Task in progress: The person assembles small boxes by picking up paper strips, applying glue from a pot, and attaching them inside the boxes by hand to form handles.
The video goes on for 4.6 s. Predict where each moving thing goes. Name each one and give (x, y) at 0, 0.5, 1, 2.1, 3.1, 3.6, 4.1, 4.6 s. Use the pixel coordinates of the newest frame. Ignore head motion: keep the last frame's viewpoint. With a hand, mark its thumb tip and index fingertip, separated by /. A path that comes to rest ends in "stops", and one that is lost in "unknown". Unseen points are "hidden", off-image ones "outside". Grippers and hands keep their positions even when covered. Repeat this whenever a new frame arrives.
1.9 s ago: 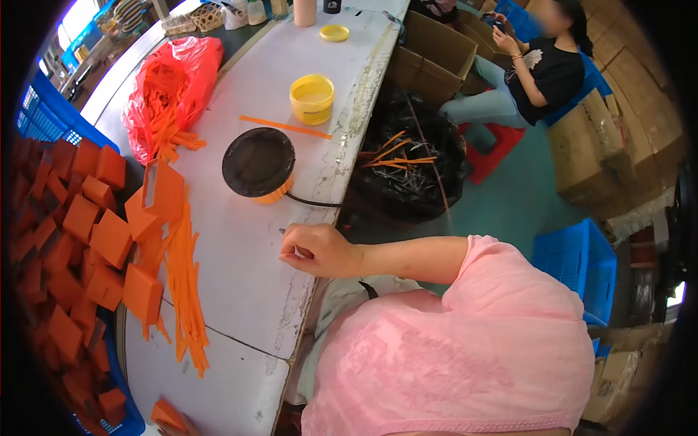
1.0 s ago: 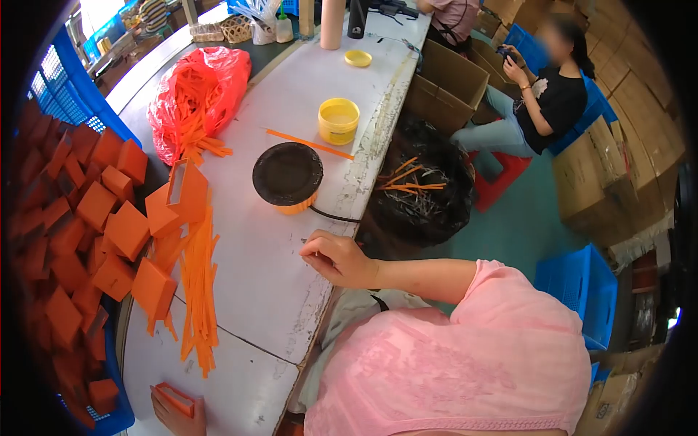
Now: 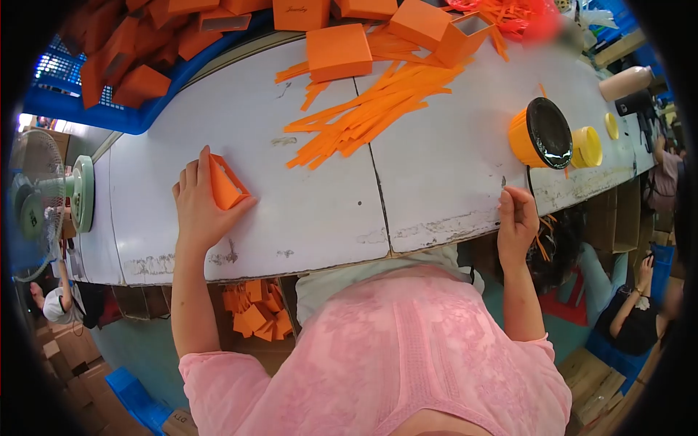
small orange box: (225, 183) (226, 184) (229, 186) (216, 195) (224, 173) stops
left hand: (246, 200)/(206, 148) (243, 198)/(205, 147) (253, 196)/(204, 137) (249, 200)/(201, 153) (244, 169)/(223, 142) (250, 167)/(223, 136) (237, 163)/(220, 133) (235, 166)/(218, 134)
right hand: (504, 194)/(507, 190) (489, 202)/(508, 214) (438, 244)/(450, 188) (349, 216)/(351, 205) (321, 206)/(351, 197) stops

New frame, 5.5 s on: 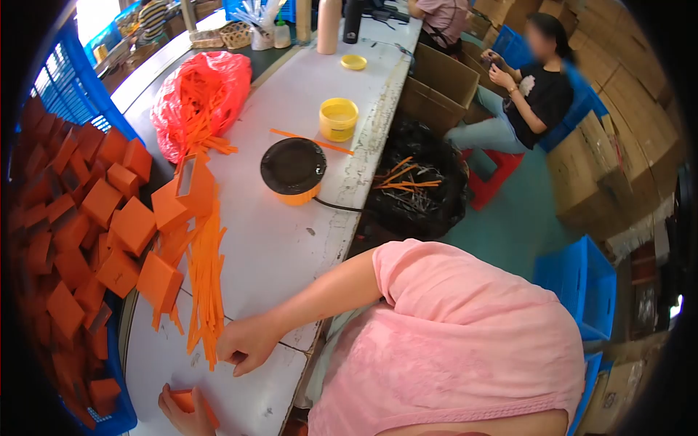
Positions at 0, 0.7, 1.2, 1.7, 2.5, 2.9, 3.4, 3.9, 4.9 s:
small orange box: (190, 404) (190, 403) (189, 403) (185, 410) (185, 410) (185, 410) (185, 410) (185, 410) (221, 406)
left hand: (190, 389)/(164, 383) (189, 390)/(164, 384) (189, 391)/(164, 385) outside/(187, 364) outside outside outside/(463, 375) (224, 412)/(163, 421) (241, 398)/(190, 403)
right hand: (241, 372)/(245, 357) (242, 374)/(245, 359) (242, 374)/(245, 358) (239, 373)/(242, 358) (240, 371)/(244, 354) (241, 371)/(245, 355) (238, 370)/(242, 353) (240, 371)/(243, 355) (189, 318)/(188, 312)

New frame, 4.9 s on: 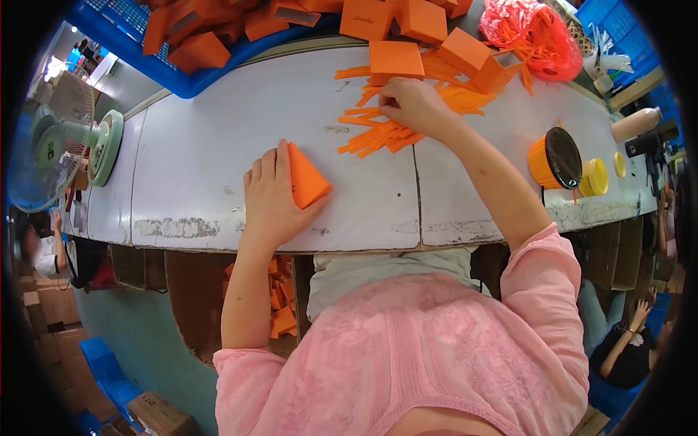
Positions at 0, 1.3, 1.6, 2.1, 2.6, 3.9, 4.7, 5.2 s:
small orange box: (305, 178) (305, 177) (306, 176) (383, 242) (397, 252) (408, 212) (411, 212) (454, 210)
orange handle strip: hidden (373, 93) (399, 87) (454, 163) (460, 183) (562, 246) (562, 229) (522, 242)
left hand: (321, 196)/(282, 141) (320, 196)/(282, 142) (320, 197)/(283, 142) (315, 292)/(413, 187) (416, 235)/(427, 180) (395, 235)/(402, 163) (398, 237)/(402, 165) (442, 245)/(447, 165)
right hand: (385, 108)/(389, 105) (391, 84)/(390, 81) (419, 86)/(423, 82) (474, 171)/(478, 162) (475, 192)/(481, 179) (587, 204)/(581, 211) (577, 188)/(578, 202) (525, 235)/(527, 248)

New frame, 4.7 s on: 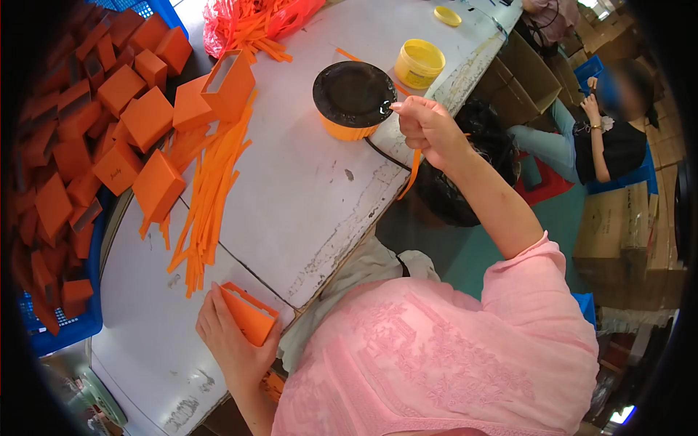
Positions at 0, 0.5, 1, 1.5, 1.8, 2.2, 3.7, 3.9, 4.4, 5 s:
small orange box: (250, 314) (260, 304) (268, 315) (280, 319) (253, 317) (272, 295) (322, 262) (322, 269) (327, 282) (288, 329)
orange handle strip: (417, 161) (360, 250) (324, 301) (367, 268) (325, 268) (362, 213) (392, 252) (393, 254) (383, 267) (356, 370)
left hand: (274, 321)/(214, 284) (295, 316)/(220, 275) (308, 324)/(234, 288) (308, 324)/(252, 301) (289, 322)/(210, 290) (305, 310)/(224, 265) (354, 285)/(273, 205) (350, 293)/(276, 213) (338, 299)/(297, 229) (296, 381)/(224, 272)
right hand: (395, 105)/(411, 116) (357, 241)/(370, 250) (310, 319)/(323, 311) (303, 317)/(308, 310) (357, 236)/(371, 242) (416, 145)/(413, 145) (347, 229)/(354, 230) (336, 231)/(352, 233) (335, 250)/(343, 251) (318, 298)/(314, 294)

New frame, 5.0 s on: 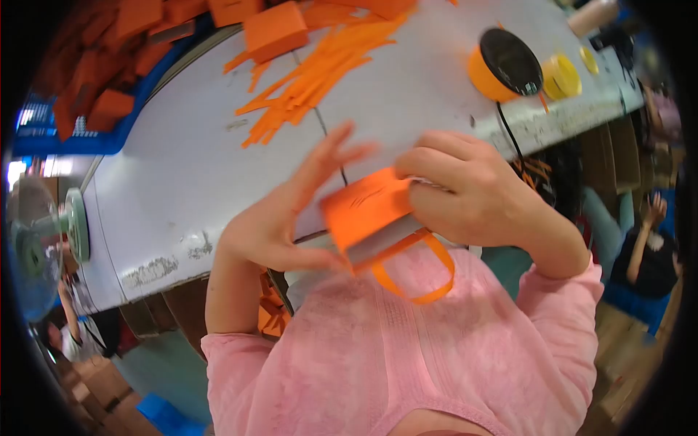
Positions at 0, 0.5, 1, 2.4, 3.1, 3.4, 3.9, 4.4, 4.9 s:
small orange box: (373, 218) (291, 225) (266, 267) (218, 290) (348, 227) (348, 219) (329, 208) (369, 185) (372, 187)
orange handle strip: (423, 299) (289, 265) (252, 288) (185, 290) (289, 225) (292, 215) (291, 227) (354, 179) (367, 191)
orange handle strip: hidden hidden (258, 97) hidden (515, 178) (515, 173) (521, 187) (435, 217) (414, 202)
left hand: (336, 285)/(339, 120) (350, 260)/(244, 165) (300, 318)/(240, 203) (226, 362)/(246, 185) (351, 321)/(318, 133) (359, 294)/(317, 133) (369, 260)/(290, 128) (385, 211)/(353, 100) (368, 203)/(368, 112)
right hand: (422, 202)/(428, 193) (335, 137)/(340, 139) (261, 91)/(269, 85) (271, 187)/(277, 196) (546, 105)/(541, 117) (539, 95)/(533, 108) (533, 122)/(534, 140) (396, 217)/(415, 220) (394, 208)/(406, 208)

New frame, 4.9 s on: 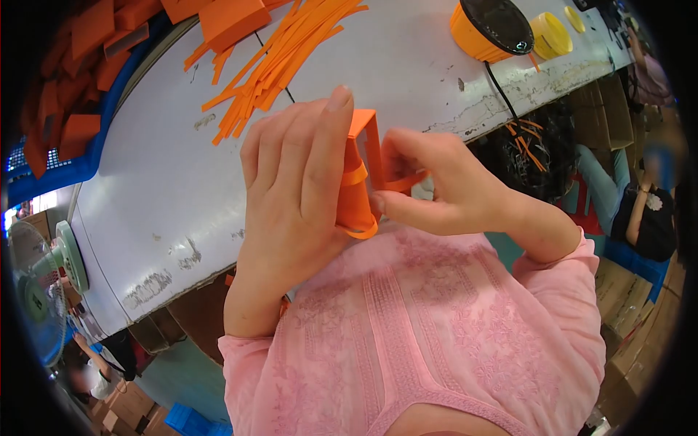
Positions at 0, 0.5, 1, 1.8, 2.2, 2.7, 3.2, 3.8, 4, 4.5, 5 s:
small orange box: (358, 172) (317, 162) (422, 144) (450, 136) (442, 143) (435, 156) (317, 194) hidden hidden hidden hidden
orange handle strip: (352, 178) (285, 144) (399, 121) (432, 112) (427, 125) (430, 147) (291, 175) hidden hidden hidden hidden
orange handle strip: (408, 182) (430, 150) (499, 138) (508, 135) (505, 171) (485, 177) (403, 159) hidden hidden hidden hidden
small orange box: (233, 20) (233, 20) (233, 20) (233, 20) (233, 20) (233, 20) (233, 20) (233, 20) (245, 10) (169, 152) (190, 179)
left hand: (356, 188)/(340, 84) (348, 196)/(270, 79) (418, 190)/(407, 54) (453, 181)/(441, 56) (441, 181)/(439, 46) (420, 183)/(456, 69) (334, 232)/(270, 96) (237, 79)/outside (251, 35)/outside (154, 177)/(177, 125) (200, 187)/(170, 142)
right hand: (385, 191)/(399, 189) (504, 126)/(503, 138) (550, 72)/(543, 76) (531, 62)/(531, 76) (474, 123)/(480, 133) (456, 132)/(461, 140) (409, 76)/(399, 104) (407, 96)/(427, 113) (406, 88)/(427, 107) (405, 92)/(426, 107) (415, 83)/(401, 75)

